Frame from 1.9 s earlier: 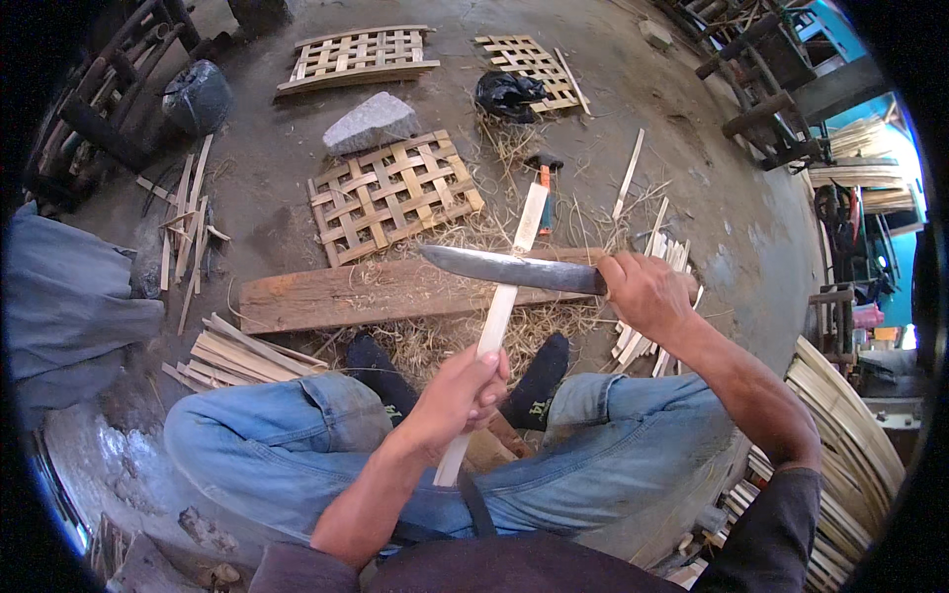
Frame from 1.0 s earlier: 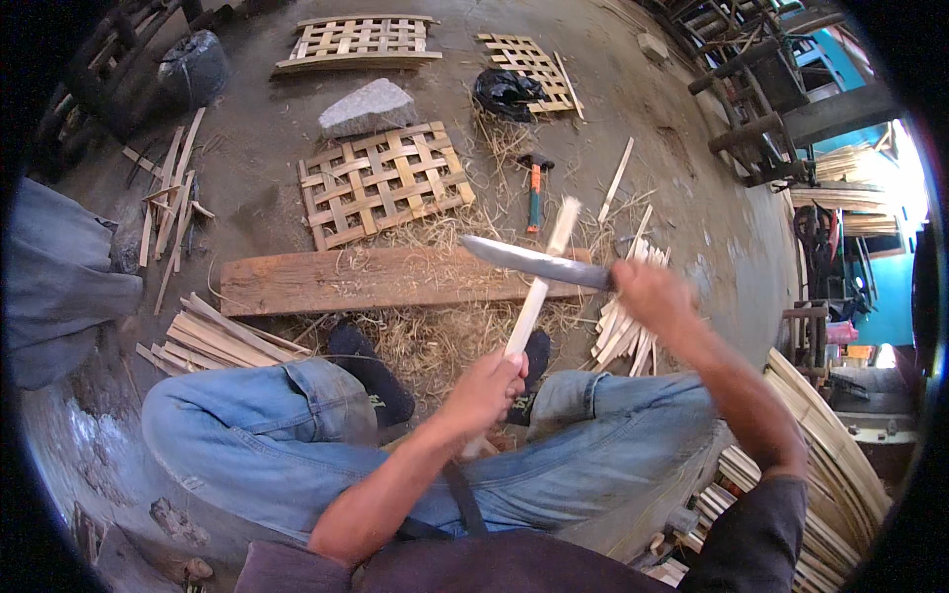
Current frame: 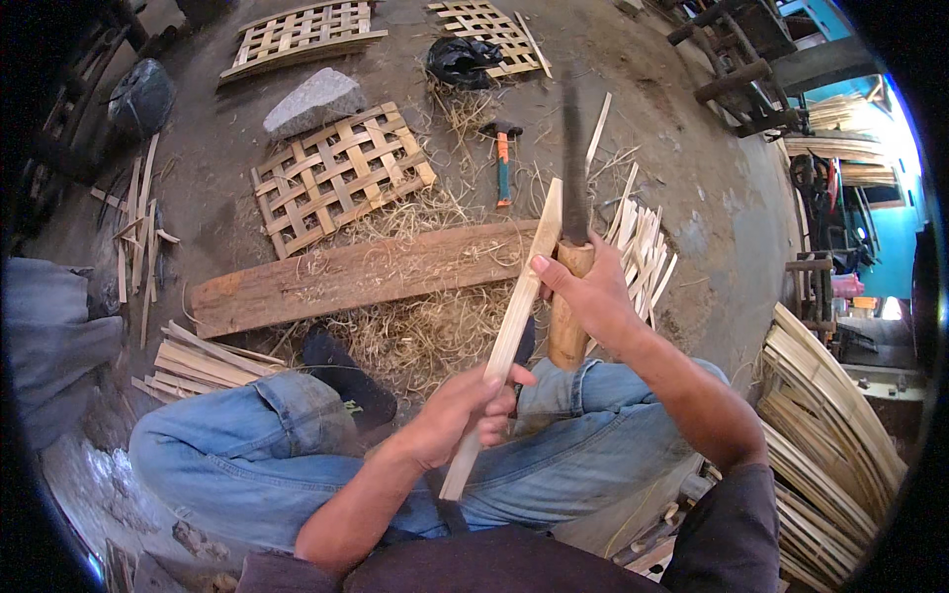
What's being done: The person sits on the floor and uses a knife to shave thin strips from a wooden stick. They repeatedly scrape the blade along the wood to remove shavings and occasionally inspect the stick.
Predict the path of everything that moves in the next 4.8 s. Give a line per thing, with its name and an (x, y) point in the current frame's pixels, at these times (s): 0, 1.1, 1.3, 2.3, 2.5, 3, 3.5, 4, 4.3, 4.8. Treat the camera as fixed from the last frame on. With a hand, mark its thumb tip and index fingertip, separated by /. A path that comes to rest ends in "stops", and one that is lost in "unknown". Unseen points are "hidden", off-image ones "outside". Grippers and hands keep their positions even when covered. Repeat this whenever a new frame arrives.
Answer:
large knife with wooden handle: (574, 215) (518, 295) (520, 304) (540, 320) (533, 332) (565, 302) (588, 240) (603, 221) (607, 227) (515, 339)
flat pale wooden stick: (509, 335) (495, 337) (501, 339) (492, 352) (493, 357) (503, 352) (500, 356) (507, 361) (520, 372) (484, 389)
left hand: (498, 370)/(518, 384) (494, 363)/(502, 384) (502, 368)/(508, 389) (498, 373)/(504, 394) (505, 372)/(506, 392) (509, 376)/(515, 396) (507, 377)/(513, 399) (509, 387)/(517, 407) (517, 391)/(536, 403) (497, 393)/(517, 386)
right hand: (536, 262)/(545, 247) (602, 306)/(602, 298) (596, 318)/(597, 313) (617, 311)/(621, 302) (618, 313)/(621, 306) (642, 306)/(644, 300) (633, 307)/(636, 298) (625, 279)/(634, 266) (553, 283)/(569, 264) (579, 361)/(581, 347)

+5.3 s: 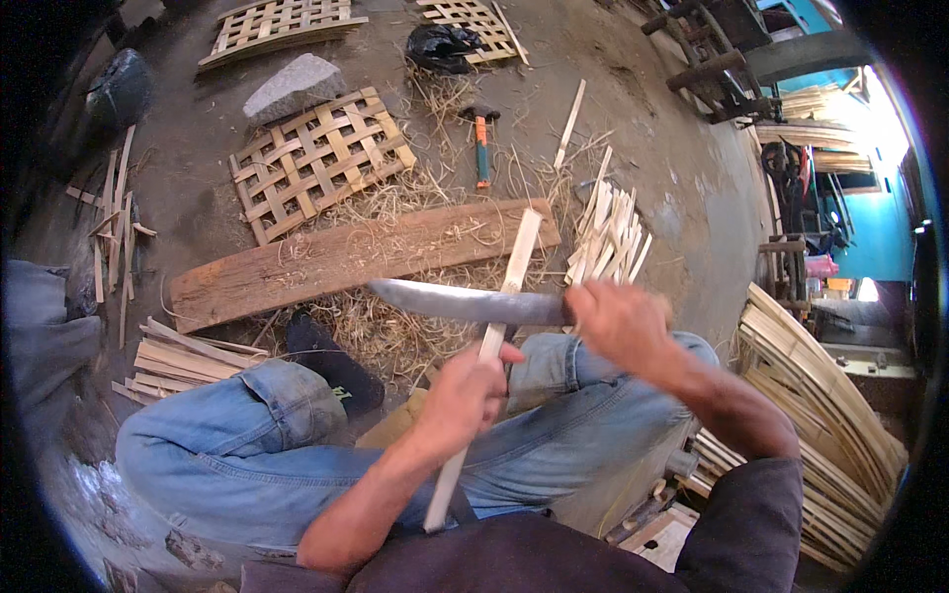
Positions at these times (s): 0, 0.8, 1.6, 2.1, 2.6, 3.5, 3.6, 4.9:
large knife with wooden handle: (519, 308) (557, 225) (531, 276) (508, 305) (551, 284) (563, 197) (589, 183) (502, 300)
flat pale wooden stick: (485, 365) (482, 352) (494, 310) (493, 301) (485, 308) (478, 317) stops
left hand: (498, 363)/(515, 355) (492, 354)/(510, 358) (492, 345)/(505, 368) (492, 336)/(498, 360) (487, 343)/(492, 365) stops
right hand: (571, 329)/(573, 320) (520, 276)/(526, 268) (586, 302)/(590, 289) (582, 273)/(584, 269) (608, 273)/(612, 263) (604, 233)/(608, 233) (603, 241)/(607, 240) (581, 269)/(580, 264)

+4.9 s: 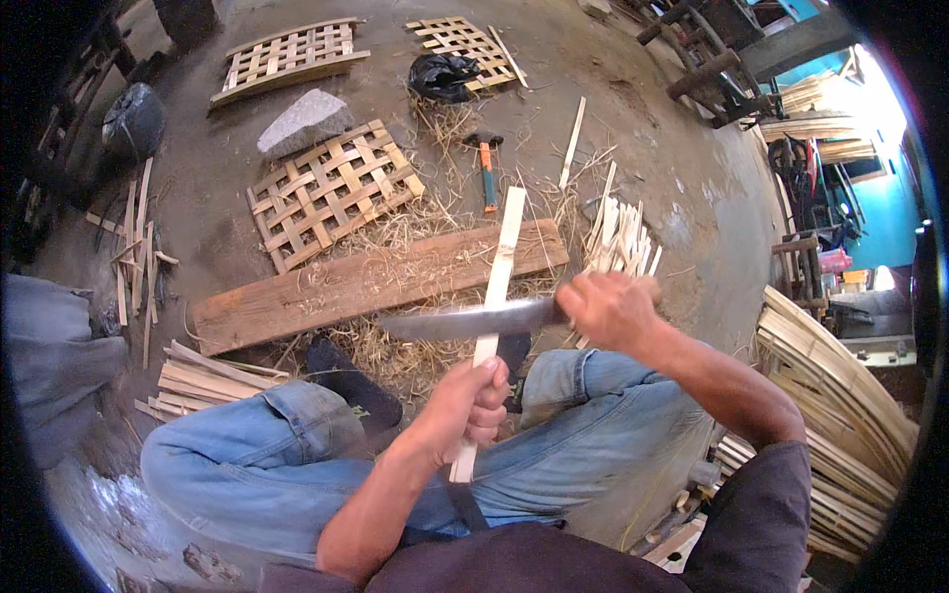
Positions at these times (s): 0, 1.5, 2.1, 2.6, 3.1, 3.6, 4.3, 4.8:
large knife with wooden handle: (516, 316) (532, 329) (577, 227) (636, 150) (571, 239) (519, 250) (505, 263) (577, 213)
flat pale wooden stick: (488, 332) (496, 362) (497, 363) (548, 276) (492, 220) (480, 234) (478, 228) (527, 276)
left hand: (501, 361)/(502, 382) (499, 364)/(517, 377) (503, 366)/(524, 374) (462, 354)/(479, 360) (444, 343)/(459, 365) (439, 337)/(452, 363) (435, 339)/(424, 353) (491, 373)/(493, 367)
right hand: (591, 282)/(590, 278) (591, 336)/(593, 323) (570, 276)/(579, 263) (599, 185)/(610, 175) (551, 290)/(564, 270) (552, 303)/(558, 292) (554, 282)/(558, 268) (533, 267)/(539, 246)

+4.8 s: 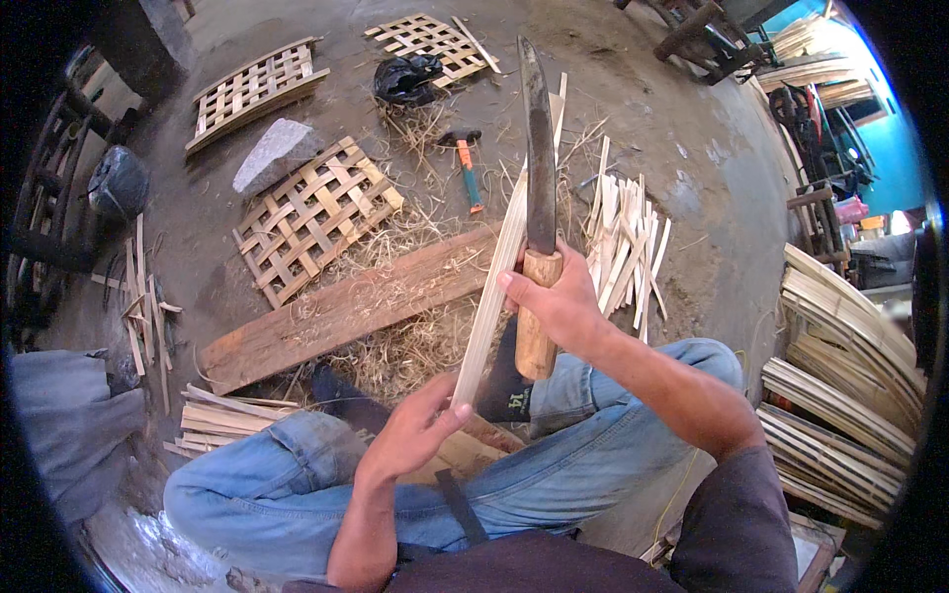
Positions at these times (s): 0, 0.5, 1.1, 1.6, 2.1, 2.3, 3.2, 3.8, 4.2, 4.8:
large knife with wooden handle: (541, 211) (483, 241) (574, 203) (471, 317) (463, 358) (487, 304) (522, 258) (570, 214) (534, 320) (518, 289)
flat pale wooden stick: (495, 289) (437, 280) (505, 324) (445, 365) (447, 336) (464, 334) (490, 330) (485, 336) (484, 340) (496, 332)
left hand: (468, 396)/(476, 387) (429, 376)/(445, 394) (481, 387)/(505, 385) (452, 370)/(467, 382) (458, 373)/(469, 394) (468, 373)/(474, 400) (490, 379)/(490, 404) (486, 375)/(486, 400) (490, 379)/(492, 404) (495, 375)/(494, 400)
right hand: (499, 279)/(505, 253) (529, 293)/(530, 286) (524, 261)/(534, 242) (526, 336)/(527, 320) (528, 329)/(531, 321) (548, 314)/(548, 303) (572, 262)/(570, 256) (615, 233)/(618, 231) (593, 301)/(593, 295) (582, 276)/(584, 269)

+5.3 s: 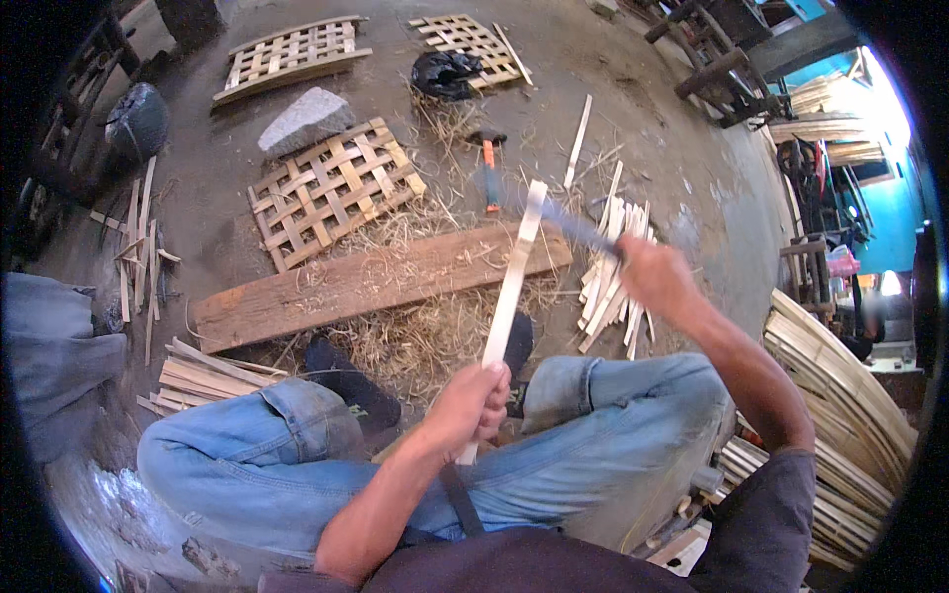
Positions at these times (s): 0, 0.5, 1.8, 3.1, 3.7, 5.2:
large knife with wooden handle: (584, 234) (631, 204) (495, 350) (524, 298) (550, 228) (481, 268)
flat pale wooden stick: (503, 320) (521, 327) (466, 369) (484, 335) (486, 333) (477, 376)
left hand: (499, 362)/(495, 385) (513, 379)/(508, 406) (475, 360)/(490, 369) (487, 362)/(501, 381) (486, 371)/(501, 387) (486, 369)/(485, 373)
right hand: (625, 259)/(629, 257) (608, 235)/(616, 224) (558, 342)/(559, 332) (579, 292)/(583, 283) (577, 265)/(584, 256) (505, 320)/(516, 298)

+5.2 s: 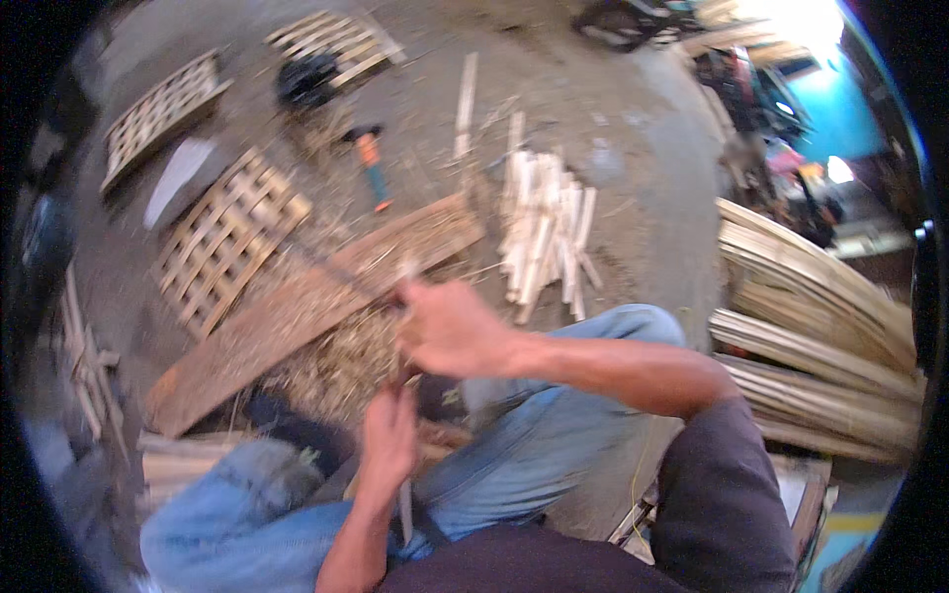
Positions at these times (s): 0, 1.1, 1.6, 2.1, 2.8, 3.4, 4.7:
large knife with wooden handle: (368, 289) (385, 348) (446, 207) (404, 271) (430, 233) (383, 319) (402, 300)
flat pale wooden stick: (402, 397) (369, 397) (418, 384) (362, 352) (405, 384) (373, 390) (375, 351)
left hand: (407, 389)/(411, 390) (369, 379)/(380, 394) (426, 392)/(451, 387) (367, 381)/(393, 392) (409, 387)/(433, 388) (377, 382)/(401, 386) (385, 388)/(405, 406)
right hand: (408, 336)/(415, 308) (439, 341)/(435, 329) (422, 262)/(431, 245) (458, 288)/(460, 274) (413, 302)/(416, 275) (445, 320)/(447, 300) (469, 293)/(466, 286)

